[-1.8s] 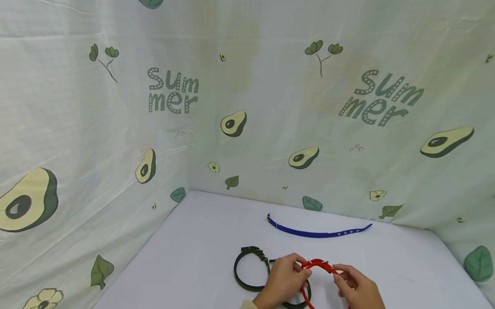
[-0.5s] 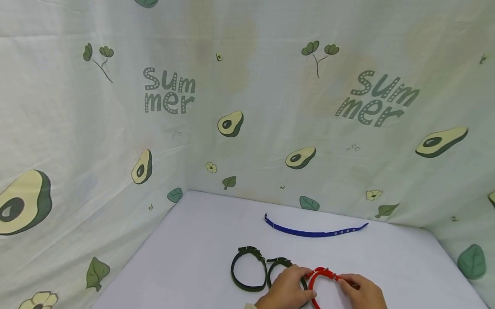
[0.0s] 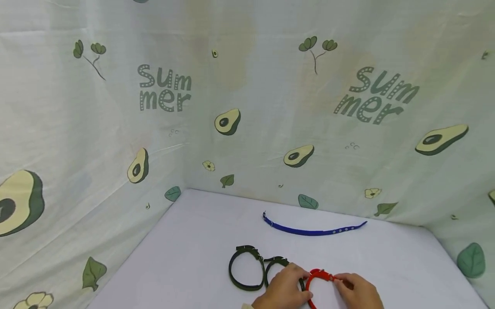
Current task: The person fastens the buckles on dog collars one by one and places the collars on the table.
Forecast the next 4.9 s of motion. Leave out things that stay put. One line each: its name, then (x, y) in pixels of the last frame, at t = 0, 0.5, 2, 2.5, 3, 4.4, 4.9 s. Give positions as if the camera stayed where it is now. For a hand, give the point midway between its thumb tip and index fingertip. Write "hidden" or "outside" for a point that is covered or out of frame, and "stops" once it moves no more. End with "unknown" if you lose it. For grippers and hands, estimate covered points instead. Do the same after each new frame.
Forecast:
blue dog collar: (312, 233) (312, 233) (312, 233) (312, 234) (313, 234) (318, 248) (320, 261)
left hand: (316, 294) (309, 278) (279, 244) (281, 237) (281, 231) stops
right hand: (338, 286) (338, 285) (351, 242) (350, 234) (343, 232) (353, 243) (369, 242)

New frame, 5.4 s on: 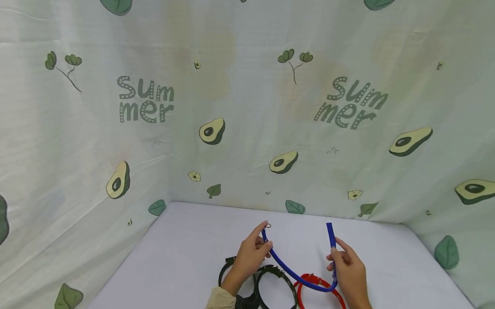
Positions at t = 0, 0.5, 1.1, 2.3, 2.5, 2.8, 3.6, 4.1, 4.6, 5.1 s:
blue dog collar: (306, 282) (304, 284) (301, 288) (295, 281) (294, 282) (294, 282) (296, 281) stops
left hand: (273, 234) (269, 230) (271, 233) (283, 240) (283, 240) (285, 241) (293, 246) (296, 249) (296, 250) (293, 246)
right hand: (340, 246) (329, 246) (321, 247) (306, 259) (304, 260) (303, 260) (304, 258) (303, 253) (299, 252) (297, 256)

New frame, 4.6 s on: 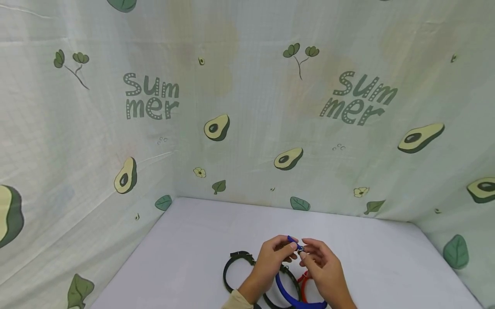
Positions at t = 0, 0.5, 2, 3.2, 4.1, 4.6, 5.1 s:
left hand: (300, 247) (296, 244) (312, 264) (305, 252) (305, 251) (308, 258) (306, 256)
right hand: (303, 250) (301, 254) (307, 248) (314, 244) (312, 250) stops

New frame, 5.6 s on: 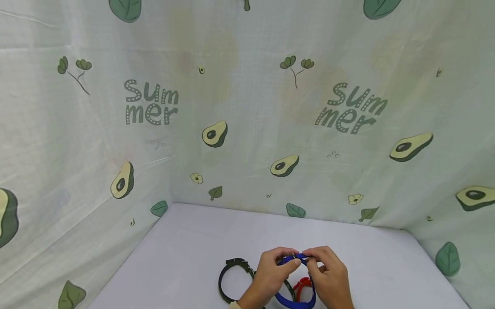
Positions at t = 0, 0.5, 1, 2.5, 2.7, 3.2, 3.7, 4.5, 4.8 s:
left hand: (302, 260) (303, 260) (301, 258) (300, 258) (299, 257) (295, 253) (289, 247) (287, 245) (300, 257)
right hand: (311, 259) (309, 261) (304, 261) (299, 259) (300, 260) (301, 259) (302, 257) (305, 260) (309, 255)

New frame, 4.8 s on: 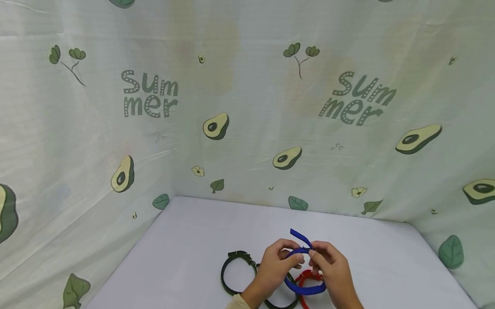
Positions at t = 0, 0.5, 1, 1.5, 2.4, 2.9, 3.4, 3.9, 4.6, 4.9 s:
blue dog collar: (304, 270) (306, 273) (305, 273) (305, 274) (303, 273) (305, 272) (302, 270) (295, 271) stops

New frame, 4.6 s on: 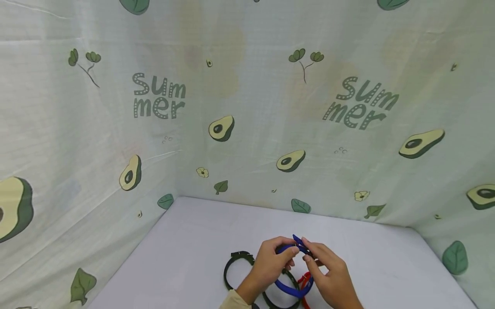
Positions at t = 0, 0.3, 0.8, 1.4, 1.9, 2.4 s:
right hand: (306, 252) (307, 253) (310, 253) (314, 253) (315, 255) (304, 253)

